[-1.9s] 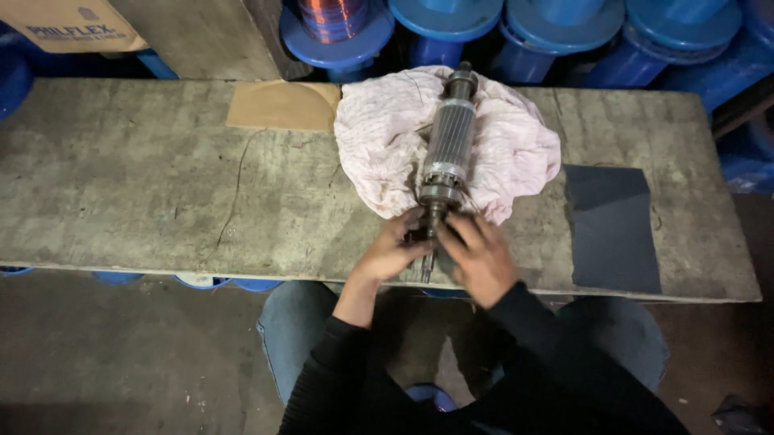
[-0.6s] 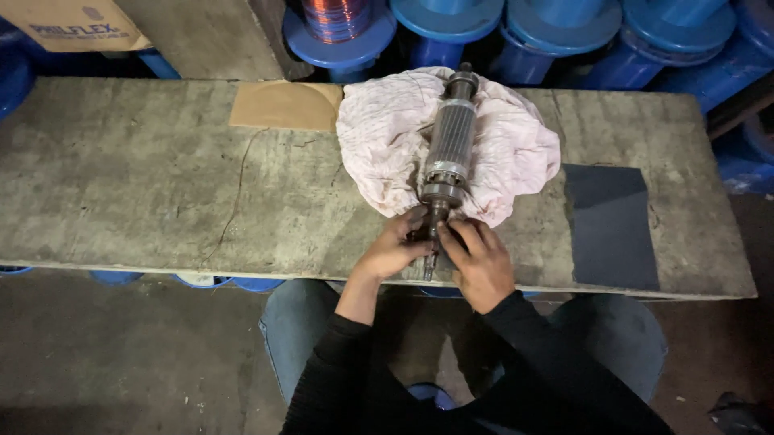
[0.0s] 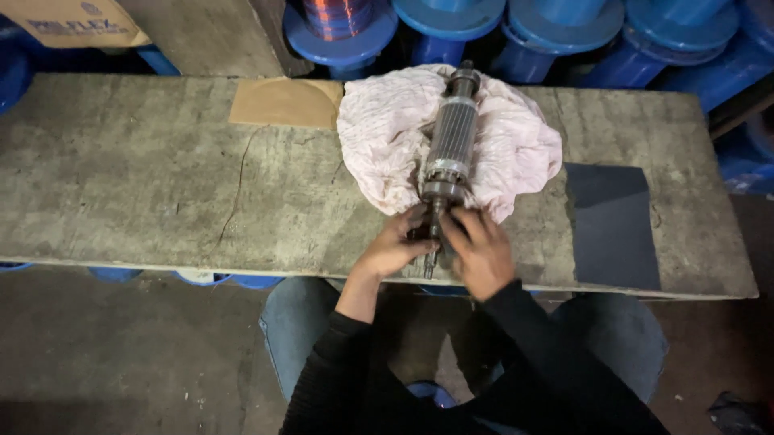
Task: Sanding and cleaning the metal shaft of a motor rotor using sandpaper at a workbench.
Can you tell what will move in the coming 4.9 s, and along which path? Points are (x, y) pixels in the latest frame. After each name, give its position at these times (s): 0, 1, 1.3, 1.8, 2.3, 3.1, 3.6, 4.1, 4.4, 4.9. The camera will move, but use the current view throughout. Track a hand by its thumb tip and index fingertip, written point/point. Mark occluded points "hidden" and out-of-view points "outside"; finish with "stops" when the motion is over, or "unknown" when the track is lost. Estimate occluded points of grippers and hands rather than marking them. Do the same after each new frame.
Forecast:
small folded dark sandpaper piece: (453, 230) (474, 244) (505, 232) (497, 232) (453, 225) (448, 227) (455, 232) (455, 227) (458, 228) (454, 236)
left hand: (443, 244)/(429, 200) (438, 217)/(430, 204) (442, 217)/(434, 210) (445, 227)/(434, 209) (445, 244)/(436, 204) (447, 247)/(435, 205) (445, 249)/(437, 206) stops
right hand: (460, 252)/(442, 218) (468, 239)/(462, 223) (490, 225)/(490, 213) (488, 225)/(481, 209) (454, 229)/(440, 214) (456, 236)/(435, 215) (458, 245)/(444, 215) (452, 245)/(436, 228) (450, 243)/(436, 223) (456, 247)/(441, 218)

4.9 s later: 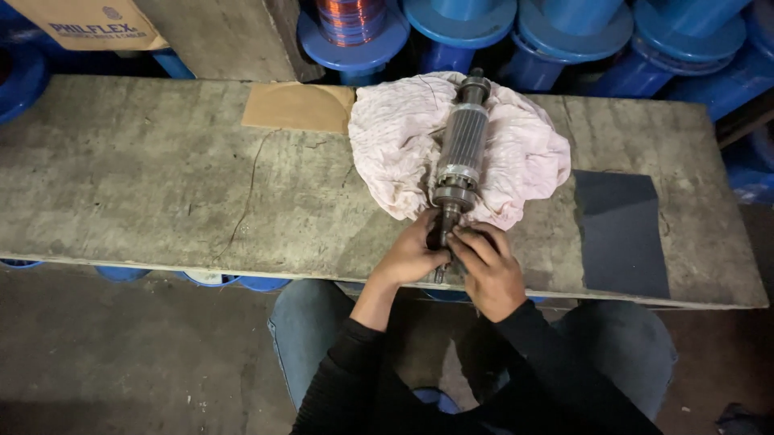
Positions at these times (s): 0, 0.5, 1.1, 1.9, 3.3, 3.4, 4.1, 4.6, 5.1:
small folded dark sandpaper piece: (466, 240) (461, 246) (501, 244) (524, 226) (469, 243) (470, 243) (478, 245) (462, 239) (459, 234)
left hand: (450, 252)/(445, 212) (452, 252)/(447, 213) (450, 216)/(446, 210) (456, 233)/(447, 226) (441, 241)/(445, 232) (443, 241)/(446, 232) (459, 234)/(436, 225) (457, 258)/(448, 231) (459, 259)/(453, 223)
right hand: (467, 251)/(453, 222) (467, 255)/(449, 238) (492, 239)/(487, 223) (539, 224)/(517, 208) (461, 249)/(469, 224) (460, 247)/(467, 222) (472, 248)/(473, 221) (467, 249)/(456, 234) (465, 245)/(457, 228)

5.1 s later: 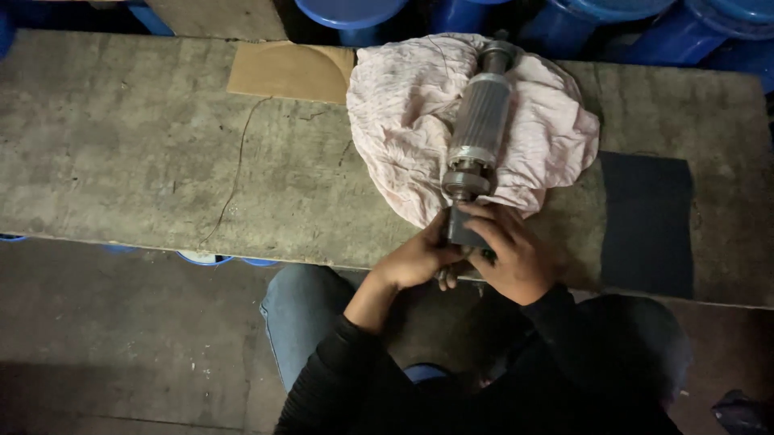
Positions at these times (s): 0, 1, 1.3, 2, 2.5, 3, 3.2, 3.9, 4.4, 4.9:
metal motor rotor with shaft: (475, 141) (496, 144) stops
small folded dark sandpaper piece: (467, 227) (475, 230) (476, 237) (470, 243) (474, 228) (472, 241) (474, 231) (481, 230) (476, 242) (480, 233)
right hand: (473, 239)/(466, 222) (489, 238)/(479, 208) (491, 246)/(474, 223) (492, 253)/(467, 230) (500, 237)/(475, 213) (488, 252)/(470, 225) (499, 237)/(475, 210) (506, 234)/(480, 208) (495, 248)/(474, 221) (499, 241)/(477, 217)

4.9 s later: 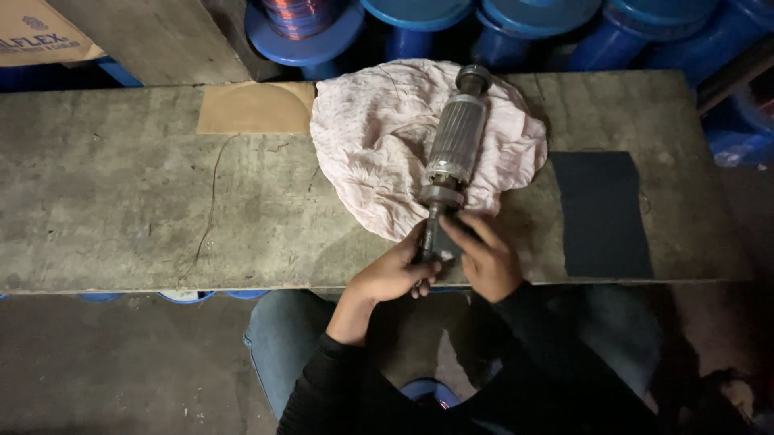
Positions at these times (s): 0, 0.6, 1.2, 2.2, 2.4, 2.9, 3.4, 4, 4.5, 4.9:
small folded dark sandpaper piece: (447, 238) (444, 248) (445, 249) (447, 251) (444, 238) (442, 248) (437, 249) (435, 249) (448, 233) (448, 236)
right hand: (467, 244)/(442, 223) (464, 254)/(440, 237) (464, 256)/(442, 237) (466, 259)/(444, 238) (468, 246)/(445, 223) (465, 254)/(438, 231) (453, 257)/(433, 237) (453, 256)/(433, 236) (462, 241)/(444, 219) (467, 241)/(445, 218)

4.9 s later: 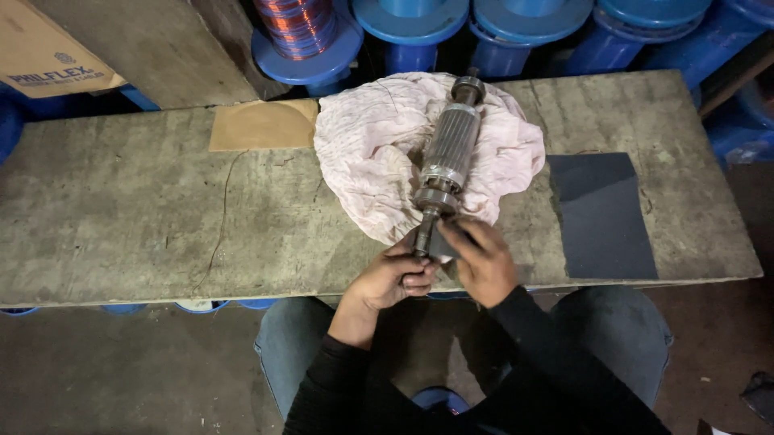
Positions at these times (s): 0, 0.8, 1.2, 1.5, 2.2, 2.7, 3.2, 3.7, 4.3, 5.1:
small folded dark sandpaper piece: (444, 240) (503, 220) (485, 226) (470, 242) (480, 236) (472, 247) (467, 245) (472, 241) stops
left hand: (427, 265)/(431, 238) (430, 264)/(435, 227) (443, 268)/(441, 233) (447, 264)/(444, 228) (439, 229)/(447, 241) (441, 236)/(449, 240) (444, 260)/(447, 228) (458, 260)/(451, 230) stops
right hand: (462, 245)/(441, 224) (487, 232)/(492, 200) (483, 235)/(475, 211) (461, 258)/(463, 216) (477, 236)/(474, 212) (464, 247)/(463, 220) (470, 234)/(474, 226) (467, 219)/(474, 211) (462, 217)/(480, 211) (458, 229)/(480, 223)

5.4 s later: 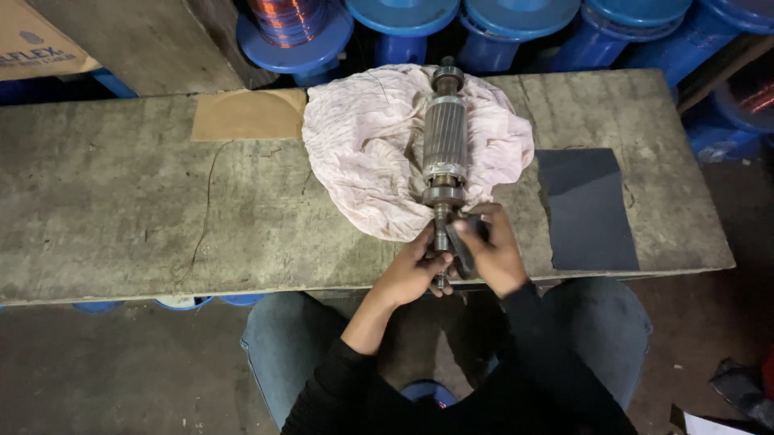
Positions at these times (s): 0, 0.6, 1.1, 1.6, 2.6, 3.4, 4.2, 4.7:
small folded dark sandpaper piece: (467, 239) (531, 270) (489, 265) (482, 244) (470, 243) (468, 227) (467, 237) (463, 244)
right hand: (461, 218)/(474, 209) (529, 248)/(488, 246) (485, 272)/(482, 258) (472, 238)/(477, 241) (453, 226)/(462, 230) (447, 215)/(466, 209) (447, 228)/(463, 221) (448, 231)/(456, 212)

